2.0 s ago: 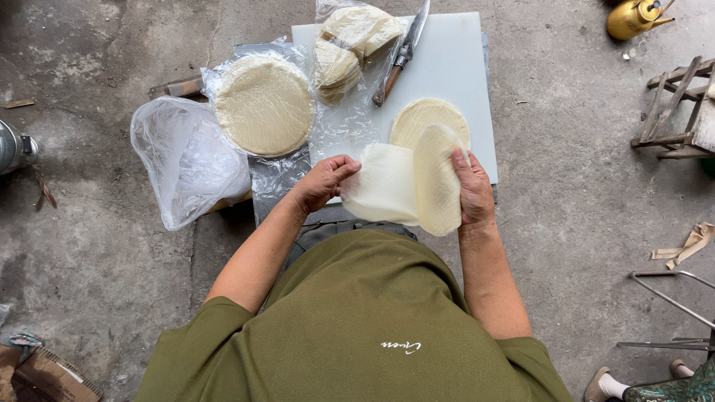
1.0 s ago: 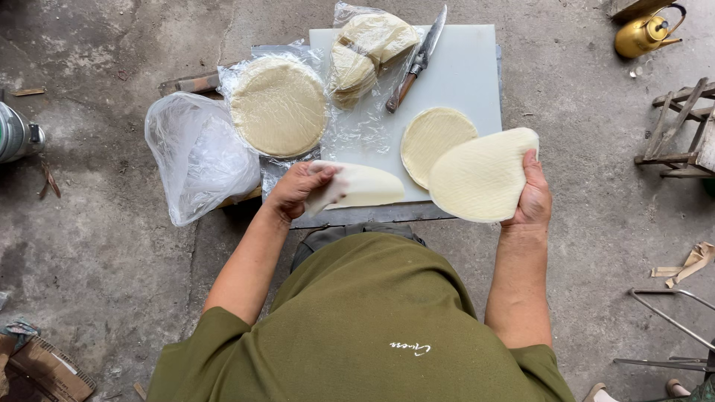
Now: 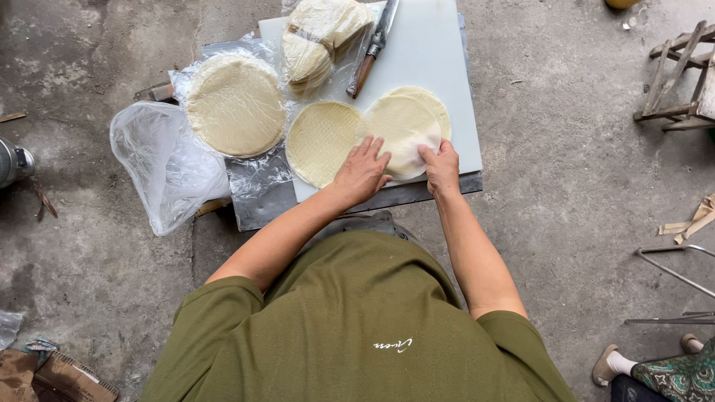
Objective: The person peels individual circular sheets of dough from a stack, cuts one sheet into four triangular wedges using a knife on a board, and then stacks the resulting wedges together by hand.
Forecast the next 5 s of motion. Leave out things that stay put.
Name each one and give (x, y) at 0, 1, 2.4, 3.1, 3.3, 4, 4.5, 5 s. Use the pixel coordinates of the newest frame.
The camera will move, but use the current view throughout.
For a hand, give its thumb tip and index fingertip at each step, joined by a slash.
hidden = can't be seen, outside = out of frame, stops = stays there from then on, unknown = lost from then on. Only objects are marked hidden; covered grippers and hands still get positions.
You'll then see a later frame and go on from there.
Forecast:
thin round dough sheet: (399, 136) (418, 120) (406, 130) stops
thin bunch of round dough sheets: (325, 143) (325, 143) (324, 148) (332, 170) (338, 192) (311, 170) (321, 161) (321, 167)
left hand: (389, 180)/(388, 152) (367, 129)/(372, 132) (358, 129)/(356, 115) (329, 145)/(326, 142) (327, 158)/(331, 154) (315, 168)/(321, 168) (321, 170)/(326, 168) (325, 163)/(321, 163)
right hand: (420, 141)/(425, 132) (394, 130)/(393, 126) (381, 152)/(387, 121) (367, 157)/(362, 148) (359, 158)/(353, 150) (322, 173)/(323, 166) (345, 155)/(346, 155) (348, 153)/(344, 153)

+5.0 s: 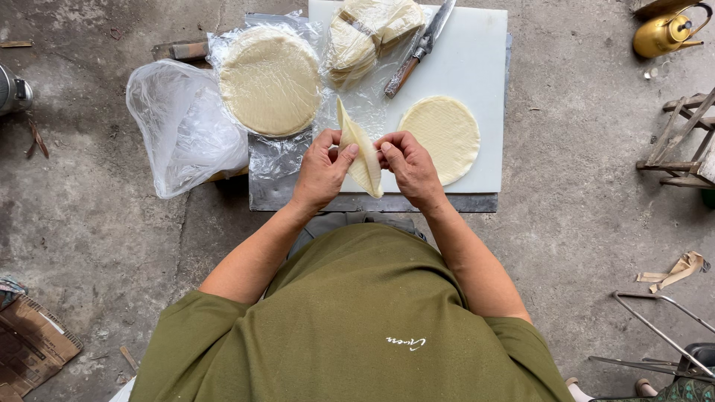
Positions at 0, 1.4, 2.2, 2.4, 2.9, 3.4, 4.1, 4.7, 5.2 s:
thin bunch of round dough sheets: (357, 151) (345, 163) (320, 152) (320, 150) (324, 150) (327, 153) (352, 153) (354, 154) (360, 152)
thin round dough sheet: hidden (435, 165) (450, 130) (451, 126) (449, 127) (445, 134) stops
left hand: (356, 147)/(351, 147) (323, 124)/(334, 127) (301, 131)/(306, 135) (300, 135)/(305, 135) (307, 135)/(307, 134) (310, 137)/(317, 135) (347, 152)/(351, 150) (356, 158)/(355, 156) (360, 147)/(351, 134)
right hand: (383, 143)/(377, 141) (452, 130)/(442, 133) (409, 140)/(422, 128) (412, 150)/(418, 143) (417, 144)/(423, 136) (417, 123)/(424, 109) (356, 159)/(355, 146) (367, 154)/(364, 152) (363, 161)/(362, 156)

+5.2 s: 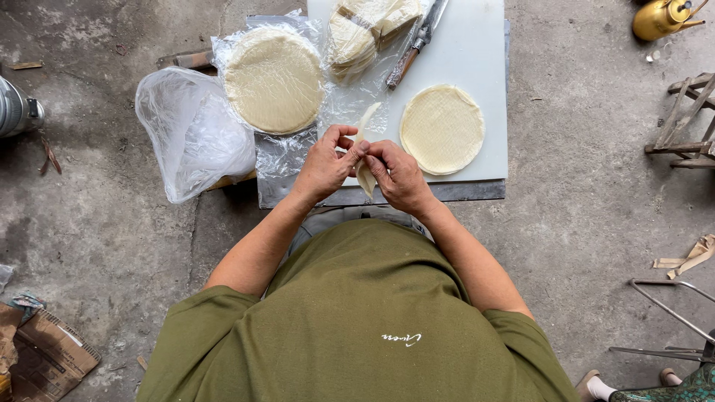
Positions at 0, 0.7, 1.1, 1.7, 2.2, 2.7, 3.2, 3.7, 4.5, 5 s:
thin bunch of round dough sheets: (364, 151) (380, 131) (381, 137) (384, 157) (350, 136) (279, 162) (282, 154) (325, 151) (372, 150) (383, 157)
thin round dough sheet: hidden hidden hidden hidden (427, 145) (523, 128) (437, 128) stops
left hand: (364, 146)/(355, 135) (380, 147)/(377, 141) (378, 144)/(374, 146) (386, 131)/(388, 136) (305, 118)/(314, 121) (261, 130)/(269, 127) (265, 139)/(273, 135) (313, 131)/(323, 125) (381, 156)/(381, 139) (366, 146)/(381, 140)
right hand: (368, 159)/(367, 155) (375, 145)/(382, 129) (421, 127)/(406, 127) (409, 133)/(403, 132) (466, 136)/(459, 136) (501, 120)/(499, 126) (409, 150)/(412, 138) (370, 167)/(374, 133) (401, 140)/(381, 131) (394, 151)/(393, 138)

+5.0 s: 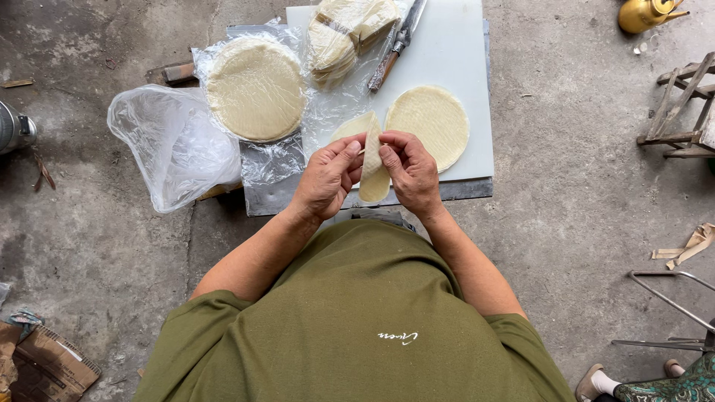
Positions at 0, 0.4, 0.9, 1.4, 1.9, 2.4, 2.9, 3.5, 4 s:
thin bunch of round dough sheets: (371, 159) (376, 165) (379, 146) (384, 147) (385, 137) (382, 164) (388, 154) (389, 165) (408, 144)
left hand: (353, 148)/(369, 142) (378, 158)/(375, 133) (378, 162)/(379, 142) (379, 171)/(380, 145) (383, 174)/(387, 148) (377, 149)/(378, 155) (395, 158)/(391, 154) (394, 150)/(390, 152) (409, 156)/(406, 149)
right hand: (381, 152)/(380, 139) (392, 154)/(378, 152) (392, 152)/(380, 146) (390, 159)/(379, 155) (388, 160)/(382, 162) (395, 162)/(391, 163) (399, 150)/(395, 153) (398, 162)/(392, 159) (412, 149)/(406, 144)

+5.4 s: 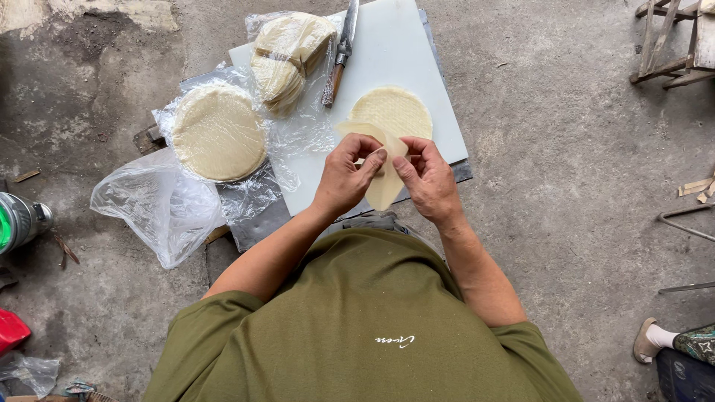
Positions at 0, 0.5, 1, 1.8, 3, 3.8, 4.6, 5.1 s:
thin bunch of round dough sheets: (381, 164) (389, 165) (383, 190) (378, 177) (327, 174) (253, 197) (353, 173) (363, 154)
thin round dough sheet: hidden hidden hidden hidden (405, 173) (389, 125) stops
left hand: (383, 155)/(379, 153) (375, 159)/(373, 146) (387, 160)/(382, 148) (377, 163)/(372, 153) (285, 146)/(295, 147) (227, 180)/(234, 178) (355, 172)/(349, 155) (335, 160)/(325, 148)
right hand: (398, 157)/(400, 144) (401, 160)/(394, 155) (391, 165)/(394, 149) (382, 159)/(380, 153) (443, 142)/(436, 141) (367, 149)/(370, 145) (380, 151)/(361, 150) (381, 148)/(367, 143)

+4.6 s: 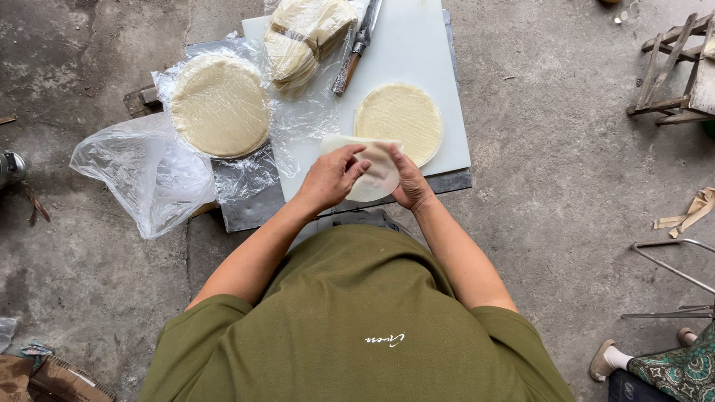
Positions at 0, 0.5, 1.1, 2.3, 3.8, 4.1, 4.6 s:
thin bunch of round dough sheets: (364, 168) (377, 150) (403, 119) stops
left hand: (367, 166)/(363, 148) (346, 151)/(337, 138) (379, 116)/(372, 113) (372, 125)/(365, 113) (377, 135)/(375, 119) (378, 129)/(374, 102) (363, 123)/(359, 112)
right hand: (395, 148)/(374, 144) (397, 146)/(382, 139) (398, 154)/(380, 126) (411, 158)/(412, 149) (500, 155)/(521, 112) (434, 137)/(456, 119) (434, 126)/(446, 120)

